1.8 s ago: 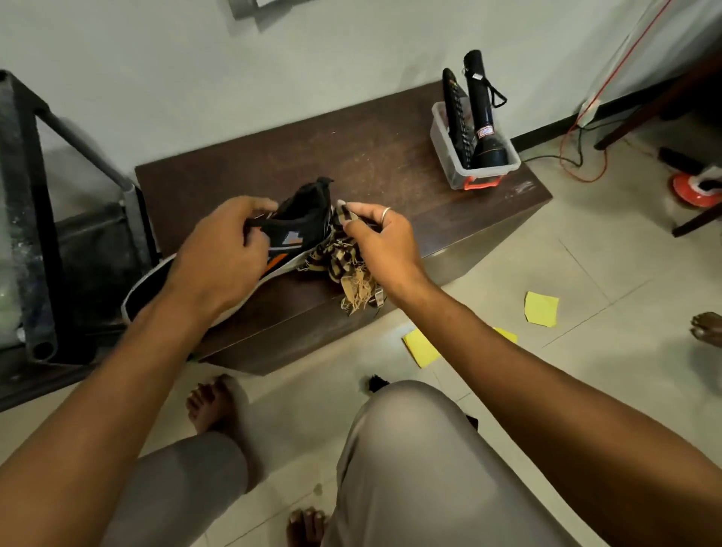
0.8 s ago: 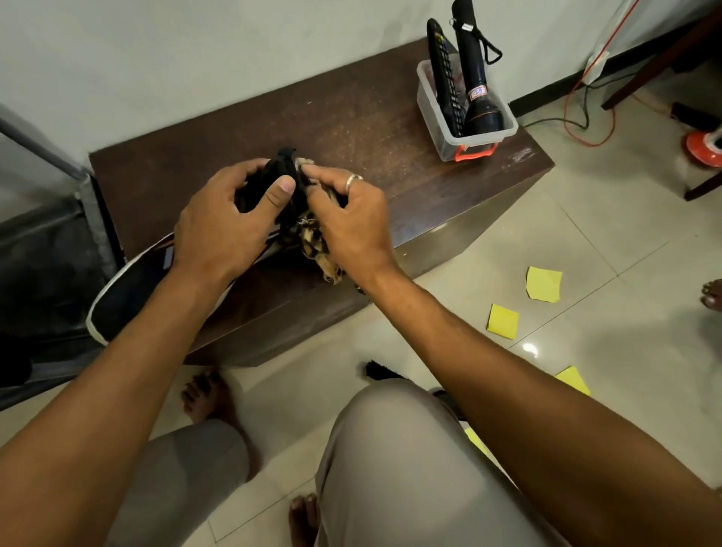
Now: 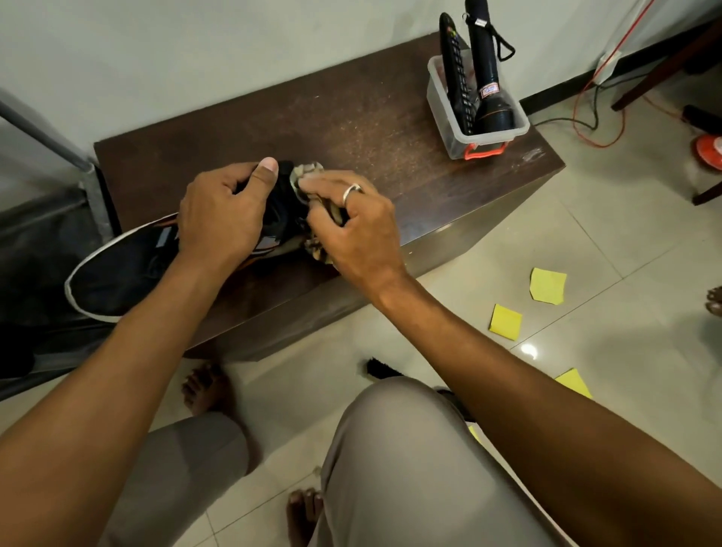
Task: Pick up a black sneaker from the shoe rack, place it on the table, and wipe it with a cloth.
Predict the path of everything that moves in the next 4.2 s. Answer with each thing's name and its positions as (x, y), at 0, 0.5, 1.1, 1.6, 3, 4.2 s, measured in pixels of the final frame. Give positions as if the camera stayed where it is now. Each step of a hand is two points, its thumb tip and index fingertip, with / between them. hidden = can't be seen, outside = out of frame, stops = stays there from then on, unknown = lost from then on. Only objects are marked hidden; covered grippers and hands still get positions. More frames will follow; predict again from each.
black sneaker with orange accent: (180, 250) (199, 262) (239, 262) (241, 262) (174, 228) (189, 214)
checkered fringed cloth: (312, 214) (293, 232) (286, 244) (264, 226) (320, 243) (321, 245)
left hand: (268, 152)/(277, 185) (279, 188)/(284, 173) (257, 215)/(251, 166) (233, 217)/(251, 170) (288, 182)/(291, 175) (272, 203)/(287, 197)
right hand: (317, 205)/(308, 186) (298, 232)/(289, 209) (290, 229)/(280, 210) (269, 232)/(257, 216) (331, 219)/(319, 192) (333, 227)/(316, 201)

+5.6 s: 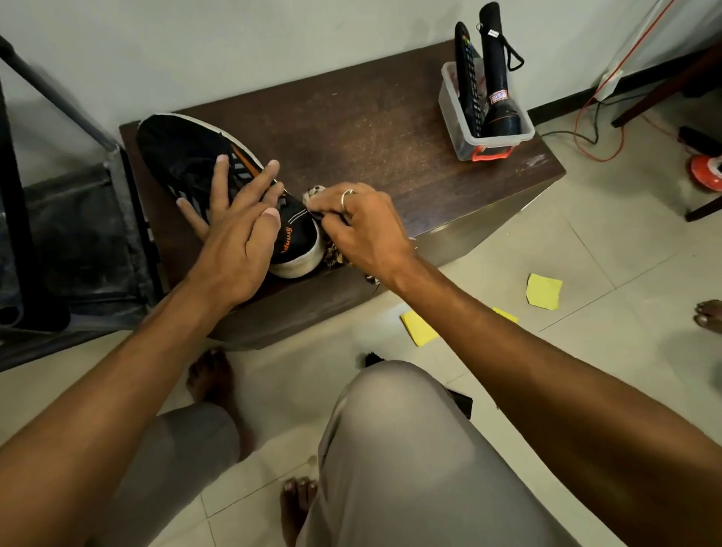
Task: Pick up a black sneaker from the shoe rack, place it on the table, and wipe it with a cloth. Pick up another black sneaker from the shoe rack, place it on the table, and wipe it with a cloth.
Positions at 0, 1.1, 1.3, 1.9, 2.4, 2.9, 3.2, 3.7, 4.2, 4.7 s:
black sneaker with orange accent: (229, 192) (233, 188) (240, 183) (91, 191) hidden hidden outside outside stops
checkered fringed cloth: (331, 237) (345, 256) (342, 256) (283, 356) hidden hidden hidden hidden hidden hidden
left hand: (270, 209)/(283, 183) (318, 219)/(212, 206) (276, 230)/(201, 203) outside unknown
right hand: (332, 210)/(313, 196) (338, 232)/(331, 204) (347, 221)/(337, 200) (228, 206)/(176, 161) unknown

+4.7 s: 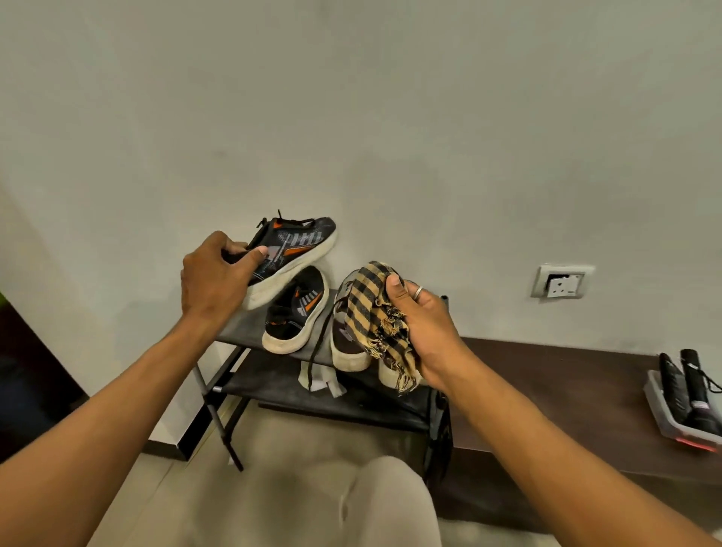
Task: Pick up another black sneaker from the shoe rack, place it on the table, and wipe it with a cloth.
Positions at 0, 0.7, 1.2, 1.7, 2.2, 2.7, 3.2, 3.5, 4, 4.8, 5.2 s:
black sneaker with orange accent: (284, 255) (542, 306) (549, 413) (536, 419) stops
checkered fringed cloth: (378, 321) (613, 357) (616, 455) (586, 452) (555, 438) (565, 428) (558, 437) (557, 440) (555, 442) (558, 479) (560, 475)
left hand: (264, 245)/(245, 255) (553, 298)/(528, 303) (558, 420)/(536, 416) (568, 410)/(553, 394) (555, 400)/(548, 387) (553, 396)/(548, 387) (553, 395)/(550, 388) (553, 396)/(549, 389) (551, 395)/(546, 389) stops
right hand: (388, 279)/(372, 286) (631, 321)/(611, 322) (620, 436)/(617, 414) (592, 442)/(584, 415) (557, 435)/(553, 423) (565, 417)/(562, 406) (558, 429)/(554, 419) (557, 431)/(552, 421) (554, 436)/(548, 425) (557, 453)/(555, 442) (561, 449)/(558, 438)

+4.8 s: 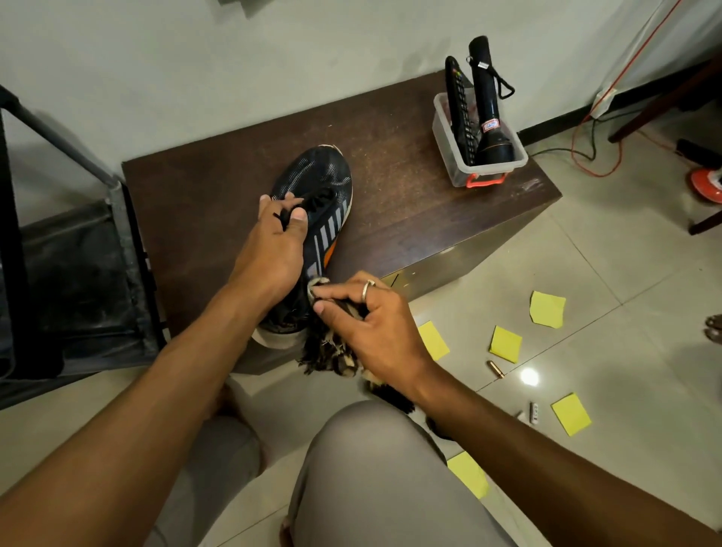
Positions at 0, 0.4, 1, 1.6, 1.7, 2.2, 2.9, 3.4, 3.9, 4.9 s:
checkered fringed cloth: (329, 341) (332, 333) (324, 268) (342, 249) (345, 242) (339, 273) (347, 267) (334, 305) (335, 272) (340, 335)
right hand: (322, 303)/(317, 286) (327, 292)/(321, 276) (321, 244)/(314, 226) (332, 210)/(328, 196) (339, 189)/(335, 177) (325, 223)/(319, 211) (332, 217)/(325, 202) (321, 269)/(311, 253) (323, 241)/(312, 227) (327, 294)/(320, 281)

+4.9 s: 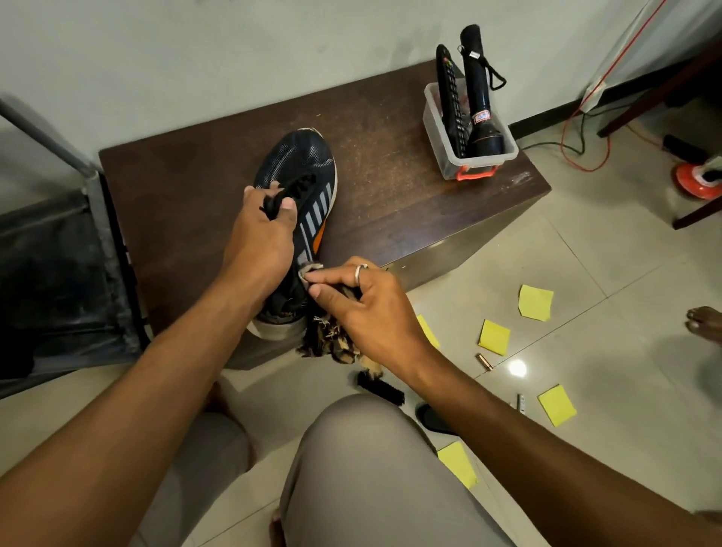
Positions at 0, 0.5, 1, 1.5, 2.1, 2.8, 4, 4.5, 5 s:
checkered fringed cloth: (328, 329) (327, 304) (324, 273) (342, 263) (331, 295) (333, 296) (322, 278) (324, 276) (324, 337)
left hand: (282, 195)/(280, 188) (287, 195)/(284, 187) (287, 196)/(288, 194) (288, 195)/(288, 193) (287, 194)/(280, 186) (289, 189)/(284, 182) (296, 185)/(305, 200) stops
right hand: (315, 288)/(307, 275) (312, 263)/(304, 248) (312, 236)/(305, 222) (320, 208)/(315, 198) (316, 255)/(307, 243) (323, 240)/(320, 226) (311, 232)/(305, 219) (310, 227)/(303, 216) (306, 285)/(299, 274)

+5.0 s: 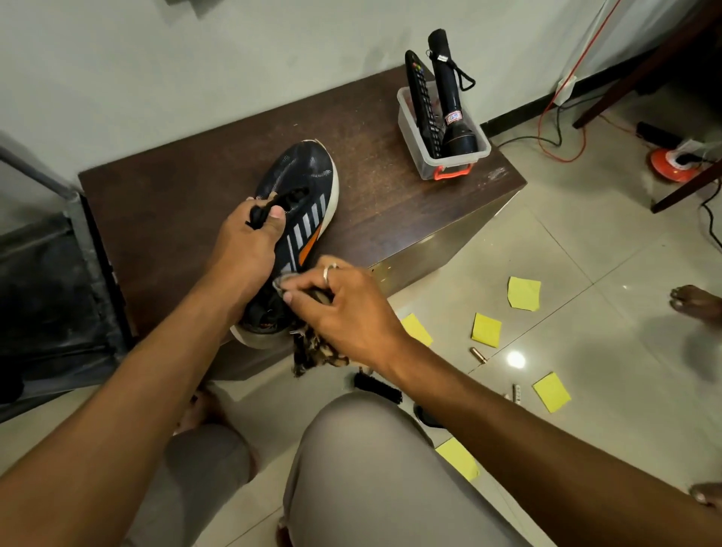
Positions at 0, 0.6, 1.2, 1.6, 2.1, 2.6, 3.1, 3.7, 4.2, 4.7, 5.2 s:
black sneaker with orange accent: (290, 239) (289, 240) (279, 241) (270, 236) (267, 240) (271, 242) (288, 245) (285, 244) (282, 244) (267, 239) (253, 238)
checkered fringed cloth: (312, 341) (324, 292) (353, 234) (358, 226) (352, 237) (332, 275) (324, 294) (324, 295) (333, 291) (372, 225) (375, 260)
left hand: (278, 199)/(288, 209) (280, 200)/(286, 209) (277, 226)/(281, 200) (309, 243)/(302, 204) (310, 246)/(301, 206) (297, 236)/(302, 206) (300, 271)/(302, 209) (293, 272)/(300, 206) (292, 270)/(300, 206) (270, 256)/(300, 211) (293, 254)/(288, 241)
right hand: (292, 291)/(284, 281) (306, 243)/(302, 233) (346, 195)/(338, 182) (345, 198)/(341, 196) (326, 205)/(327, 203) (326, 235)/(320, 221) (325, 246)/(319, 235) (316, 246)/(312, 239) (324, 231)/(311, 234) (350, 185)/(339, 183) (330, 247)/(311, 256)

